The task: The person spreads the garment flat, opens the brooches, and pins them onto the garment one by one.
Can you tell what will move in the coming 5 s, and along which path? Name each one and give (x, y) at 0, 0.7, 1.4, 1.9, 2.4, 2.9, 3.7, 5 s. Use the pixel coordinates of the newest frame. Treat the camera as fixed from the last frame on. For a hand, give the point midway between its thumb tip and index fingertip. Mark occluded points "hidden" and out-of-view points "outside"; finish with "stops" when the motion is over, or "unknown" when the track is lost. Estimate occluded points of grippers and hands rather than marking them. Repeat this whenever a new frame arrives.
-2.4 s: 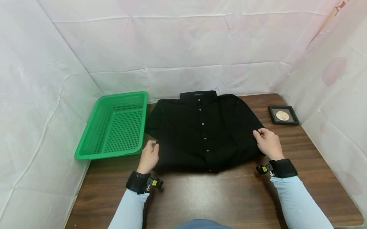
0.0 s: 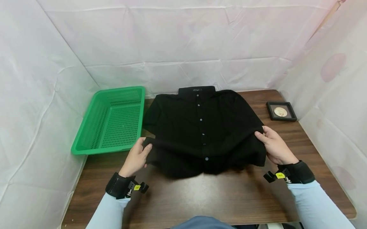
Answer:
black button-up shirt: (203, 134) (204, 142) (204, 144) (203, 147) stops
left hand: (150, 144) (150, 170) (148, 170) (149, 174) (160, 159) (187, 143) (214, 140) unknown
right hand: (255, 133) (249, 160) (252, 157) (251, 168) (256, 174) (259, 160) (262, 148) (268, 126)

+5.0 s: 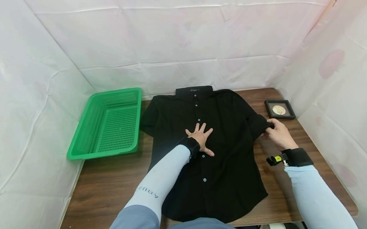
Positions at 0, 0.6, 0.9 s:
right hand: (267, 124) (283, 115) (289, 112)

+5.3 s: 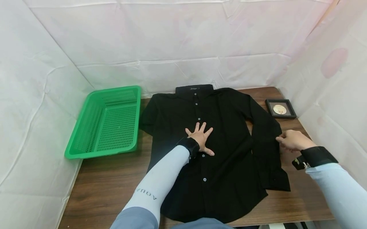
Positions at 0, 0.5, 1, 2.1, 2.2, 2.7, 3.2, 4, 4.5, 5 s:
right hand: (277, 144) (281, 137) unknown

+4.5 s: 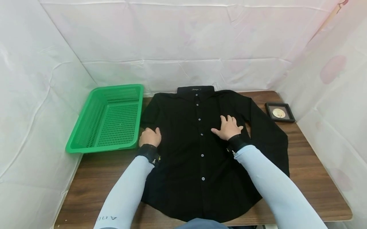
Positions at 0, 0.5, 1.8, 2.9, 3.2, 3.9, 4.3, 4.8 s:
left hand: (152, 131) (153, 132) (151, 126) (144, 102) (141, 98) (129, 90) (128, 99) (124, 85)

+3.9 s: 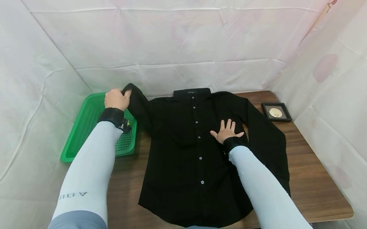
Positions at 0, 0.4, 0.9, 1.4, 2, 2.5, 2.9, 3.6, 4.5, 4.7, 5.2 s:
left hand: (123, 95) (123, 104) (118, 90) (106, 94) (114, 109) (129, 100) (127, 89) (99, 115) (120, 94) (151, 105) (166, 140)

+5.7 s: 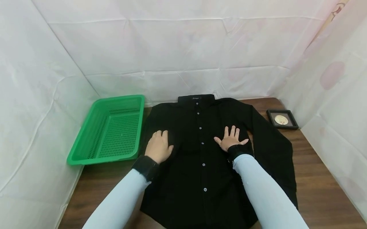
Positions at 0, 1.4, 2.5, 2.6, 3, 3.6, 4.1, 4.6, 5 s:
left hand: (168, 139) (118, 172) unknown

